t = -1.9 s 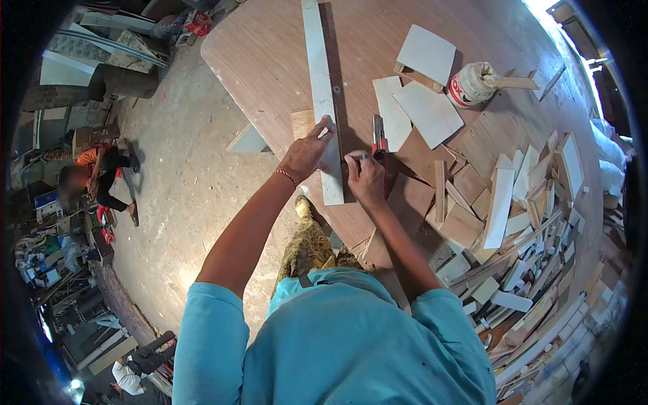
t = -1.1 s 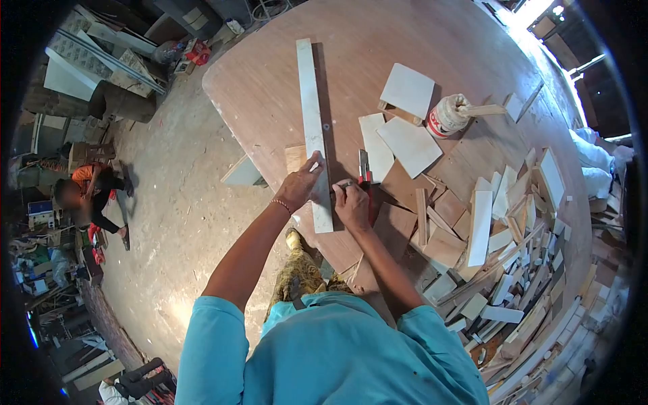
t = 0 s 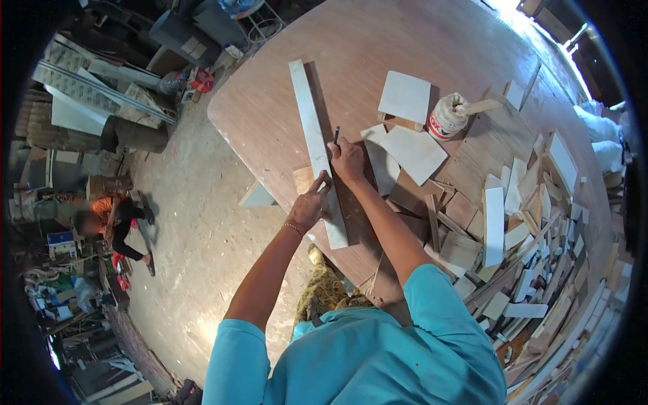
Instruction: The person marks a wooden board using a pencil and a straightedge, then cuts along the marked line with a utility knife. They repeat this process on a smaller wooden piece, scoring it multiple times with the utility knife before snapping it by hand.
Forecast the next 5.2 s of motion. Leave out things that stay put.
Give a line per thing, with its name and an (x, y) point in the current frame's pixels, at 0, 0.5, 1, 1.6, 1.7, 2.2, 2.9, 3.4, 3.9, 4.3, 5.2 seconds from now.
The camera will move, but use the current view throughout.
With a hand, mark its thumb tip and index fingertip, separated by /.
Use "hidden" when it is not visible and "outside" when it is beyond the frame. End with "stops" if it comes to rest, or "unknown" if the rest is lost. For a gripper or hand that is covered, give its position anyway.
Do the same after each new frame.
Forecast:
long white wooden straightedge: (317, 150) (316, 153) (324, 133) (317, 143) (316, 142) (317, 145) (317, 145) (314, 138) stops
small rectangular plywood board: (307, 182) (310, 185) (316, 194) (314, 197) (314, 197) (313, 206) (312, 210) (312, 214) (312, 205) (311, 206) (300, 206)
dark pencil: (336, 138) (338, 206) (365, 177) (350, 207) (349, 208) (355, 212) (357, 196) (349, 151) (356, 166) stops
left hand: (324, 211)/(329, 186) (320, 202)/(321, 179) (316, 212)/(294, 189) (296, 218)/(294, 212) (299, 219)/(296, 213) (309, 226)/(307, 221) (307, 233)/(302, 225) (299, 232)/(297, 223) (301, 235)/(296, 228) (302, 238)/(295, 233) (279, 213)/(278, 208)
right hand: (329, 143)/(337, 147) (333, 212)/(342, 192) (350, 189)/(360, 176) (344, 218)/(343, 209) (341, 219)/(340, 210) (345, 214)/(347, 207) (346, 197)/(352, 194) (330, 168)/(339, 153) (342, 181)/(351, 165) stops

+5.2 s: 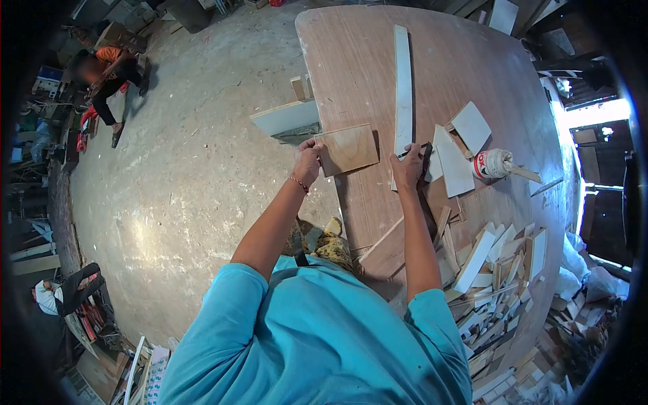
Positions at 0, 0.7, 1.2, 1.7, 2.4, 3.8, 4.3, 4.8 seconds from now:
long white wooden straightedge: (404, 104) (405, 106) (408, 112) (378, 131) (384, 139) (388, 146) stops
small rectangular plywood board: (347, 149) (346, 149) (357, 166) (353, 165) (359, 155) stops
dark pencil: (412, 152) (412, 152) (412, 155) (377, 183) (398, 181) (393, 178) (394, 178) (419, 192)
left hand: (323, 143)/(323, 138) (321, 145)/(322, 142) (337, 185)/(339, 186) (350, 192)/(342, 196) (381, 188)/(360, 159) (379, 186)/(367, 156) (379, 186)/(368, 156) (376, 178)/(362, 156)
right hand: (393, 155)/(410, 148) (393, 154)/(410, 147) (394, 156)/(411, 151) (358, 183)/(377, 173) (388, 188)/(395, 181) (386, 183)/(392, 177) (387, 183)/(392, 176) (419, 187)/(411, 187)

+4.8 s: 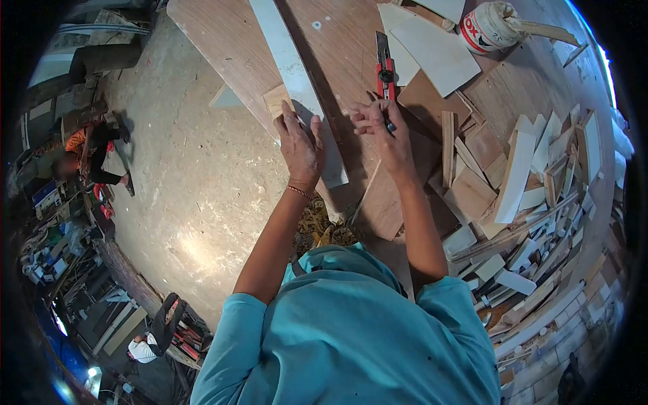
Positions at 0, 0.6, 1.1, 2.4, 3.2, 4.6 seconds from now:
long white wooden straightedge: (295, 76) (294, 72) (292, 69) (291, 65) stops
small rectangular plywood board: (277, 101) (281, 103) (280, 102) (279, 102) (279, 103) (295, 134)
dark pencil: (382, 112) (357, 144) (350, 155) (347, 157) (359, 155) (348, 154)
left hand: (317, 118)/(284, 102) (302, 124)/(283, 107) (306, 122)/(285, 107) (309, 124)/(289, 108) (310, 125)/(289, 109) (304, 62)/(285, 81)
right hand: (375, 106)/(368, 110) (325, 169)/(348, 130) (318, 182)/(342, 150) (324, 182)/(345, 137) (324, 182)/(348, 156) (323, 178)/(341, 155)

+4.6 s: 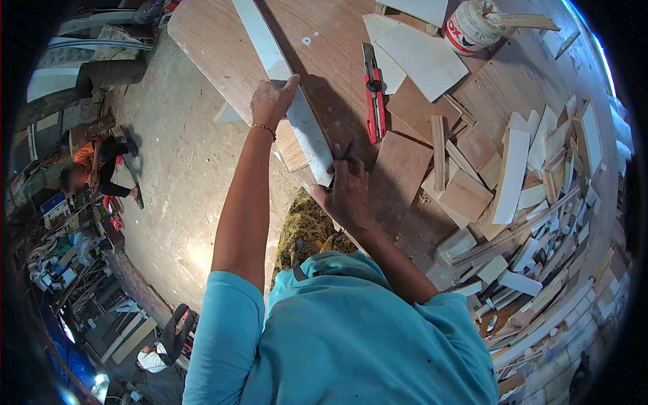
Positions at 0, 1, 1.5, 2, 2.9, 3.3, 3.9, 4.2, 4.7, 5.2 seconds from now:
dark pencil: (341, 163) (341, 162) (341, 165) (341, 164) (377, 159) (363, 148) (341, 127) (312, 70) (324, 104) (327, 98)
left hand: (296, 78)/(280, 96) (298, 78)/(276, 93) (297, 80)/(274, 92) (288, 101)/(270, 87) (297, 107)/(285, 90) stops
right hand: (318, 187)/(334, 164) (319, 186)/(341, 146) (319, 187)/(336, 157) (318, 180)/(335, 161) (373, 147)/(363, 141) (345, 143)/(346, 140) (328, 127)/(335, 127) (301, 74)/(308, 77) (313, 109)/(319, 109) (318, 103)/(322, 104)

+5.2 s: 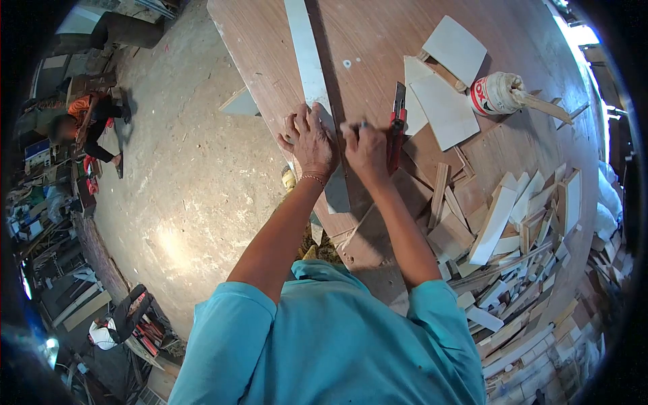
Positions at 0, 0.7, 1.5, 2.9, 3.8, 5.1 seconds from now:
long white wooden straightedge: (316, 97) (316, 97) (314, 87) (319, 98) (339, 52) (339, 52)
small rectangular plywood board: (342, 160) (342, 160) (342, 160) (298, 153) (289, 197) (286, 226)
dark pencil: (356, 126) (372, 175) (356, 148) (352, 178) (367, 166) hidden
red utility knife: (397, 127) (397, 127) (397, 127) (397, 127) (397, 127) (399, 107)
left hand: (325, 129)/(315, 105) (323, 126)/(315, 105) (323, 128)/(314, 107) (310, 136)/(289, 116) (289, 186)/(289, 179) (296, 159)/(298, 148)
right hand: (347, 128)/(350, 130) (361, 175)/(365, 175) (349, 146)/(350, 147) (336, 191)/(344, 177) (346, 166)/(356, 168) (401, 104)/(409, 102)

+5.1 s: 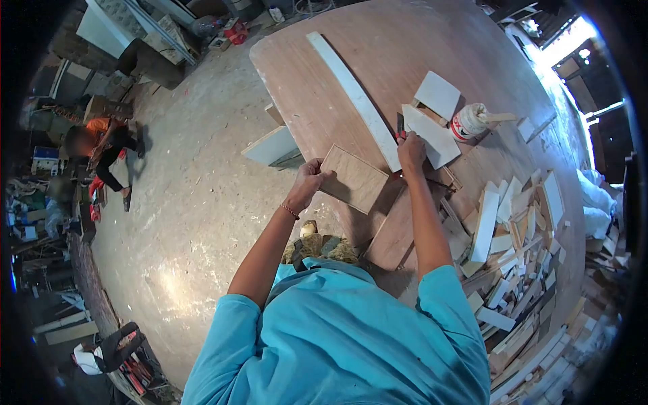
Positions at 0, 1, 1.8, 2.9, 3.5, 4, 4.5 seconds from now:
small rectangular plywood board: (352, 178) (347, 195) (377, 238) (394, 235) stops
red utility knife: (401, 139) (393, 197) (372, 266) (409, 257) (409, 248) stops
left hand: (333, 171)/(333, 166) (339, 164)/(340, 151) (357, 245)/(371, 216) (373, 240)/(383, 231) stops
right hand: (402, 138)/(407, 136) (377, 192)/(386, 189) (385, 245)/(388, 245) (397, 259)/(404, 260) (396, 253)/(401, 258) (398, 256)/(402, 260) (401, 256)/(404, 259)

